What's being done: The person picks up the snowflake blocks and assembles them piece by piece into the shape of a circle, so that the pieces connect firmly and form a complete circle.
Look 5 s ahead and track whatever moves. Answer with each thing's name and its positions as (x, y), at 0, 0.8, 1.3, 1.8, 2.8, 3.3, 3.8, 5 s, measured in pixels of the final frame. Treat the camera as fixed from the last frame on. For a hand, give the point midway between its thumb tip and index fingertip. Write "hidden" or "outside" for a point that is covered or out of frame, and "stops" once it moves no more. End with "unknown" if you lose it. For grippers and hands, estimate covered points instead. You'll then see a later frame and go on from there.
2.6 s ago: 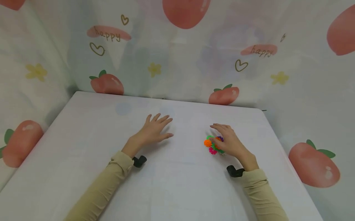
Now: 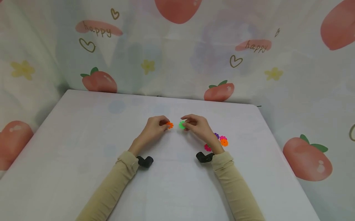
orange snowflake block: (170, 125) (167, 122) (167, 122) (167, 122) (163, 126) (161, 131) (158, 133) (156, 136)
light green snowflake block: (182, 125) (173, 123) (172, 123) (172, 123) (169, 125) (166, 129) (160, 127) (159, 130)
left hand: (176, 125) (173, 123) (173, 124) (174, 124) (174, 121) (172, 126) (165, 126) (164, 128)
right hand: (188, 122) (180, 120) (179, 120) (178, 119) (176, 122) (174, 124) (178, 128) (217, 137)

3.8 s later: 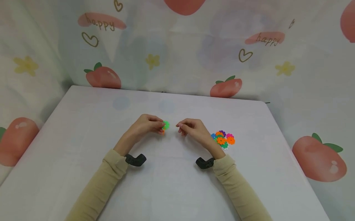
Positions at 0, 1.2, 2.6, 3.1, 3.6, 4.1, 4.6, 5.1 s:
orange snowflake block: (163, 131) (161, 134) (162, 136) (163, 137) (163, 138) (163, 138) (164, 139) (165, 141)
light green snowflake block: (166, 125) (164, 127) (166, 130) (167, 131) (167, 131) (168, 132) (168, 134) (168, 136)
orange snowflake block: (221, 141) (220, 141) (210, 134) (194, 131) (181, 130) (175, 130) (175, 130) (174, 132)
left hand: (171, 124) (169, 126) (171, 128) (172, 130) (172, 130) (173, 131) stops
right hand: (184, 126) (224, 136) (215, 133) (202, 130) (189, 130) (182, 131) stops

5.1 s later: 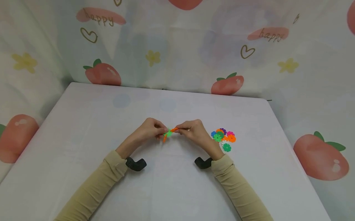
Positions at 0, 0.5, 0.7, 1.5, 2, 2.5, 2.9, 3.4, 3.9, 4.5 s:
orange snowflake block: (174, 130) (174, 133) (174, 133) (170, 134) (168, 132) (167, 132) (167, 132) stops
light green snowflake block: (217, 138) (217, 138) (217, 138) (217, 138) (217, 138) (217, 138) (219, 138) (209, 134) (193, 130) (179, 125)
right hand: (183, 131) (182, 133) (182, 134) (193, 131) (211, 134) (224, 138) (224, 137) (214, 133) (198, 129) (184, 124)

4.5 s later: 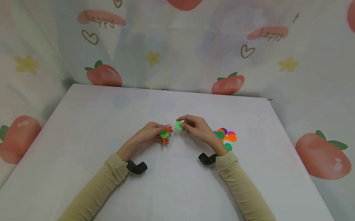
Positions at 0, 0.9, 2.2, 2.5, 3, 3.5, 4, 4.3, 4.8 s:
orange snowflake block: (165, 141) (164, 140) (169, 147) stops
light green snowflake block: (165, 134) (166, 134) (166, 141) stops
light green snowflake block: (180, 125) (175, 126) (171, 129) stops
dark green snowflake block: (221, 135) (221, 135) (221, 135) (221, 135) (221, 135) (221, 135) (219, 129) (217, 126) (214, 127)
right hand: (185, 123) (181, 124) (198, 121) (212, 120) (227, 125) (226, 131) (228, 128) stops

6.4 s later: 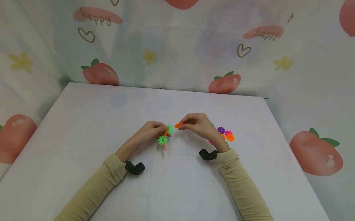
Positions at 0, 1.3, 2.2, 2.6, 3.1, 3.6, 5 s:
orange snowflake block: (165, 147) (171, 150) (163, 150) (162, 151) (161, 150) (161, 150) (159, 152)
light green snowflake block: (163, 141) (165, 146) (158, 145) (157, 144) stops
orange snowflake block: (166, 134) (165, 140) (159, 138) stops
light green snowflake block: (169, 130) (165, 135) (160, 133) stops
orange snowflake block: (179, 125) (170, 127) (165, 127) (164, 127) (164, 127) (164, 127) (165, 130)
dark green snowflake block: (212, 125) (212, 125) (212, 125) (210, 126) (207, 125) (201, 125) (171, 126)
right hand: (186, 126) (177, 127) (216, 126) (217, 125) (214, 124) (206, 124) (178, 124)

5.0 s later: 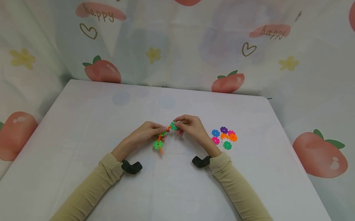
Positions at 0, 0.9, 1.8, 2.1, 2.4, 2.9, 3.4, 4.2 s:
orange snowflake block: (161, 151) (160, 154) (164, 150) (179, 153) (176, 156) (178, 153) (176, 154) (174, 154)
light green snowflake block: (158, 145) (158, 147) (160, 143) (172, 149) (170, 154) (172, 151) (169, 152) (167, 152)
orange snowflake block: (160, 138) (160, 141) (161, 137) (170, 143) (167, 147) (169, 146) (166, 145) (164, 146)
light green snowflake block: (163, 134) (164, 137) (164, 132) (167, 136) (164, 141) (165, 140) (162, 140) (161, 141)
dark green snowflake block: (174, 126) (173, 130) (172, 124) (173, 125) (170, 129) (167, 127) stops
right hand: (181, 123) (179, 127) (180, 122) (180, 123) (178, 126) (188, 124) (212, 130) (221, 131)

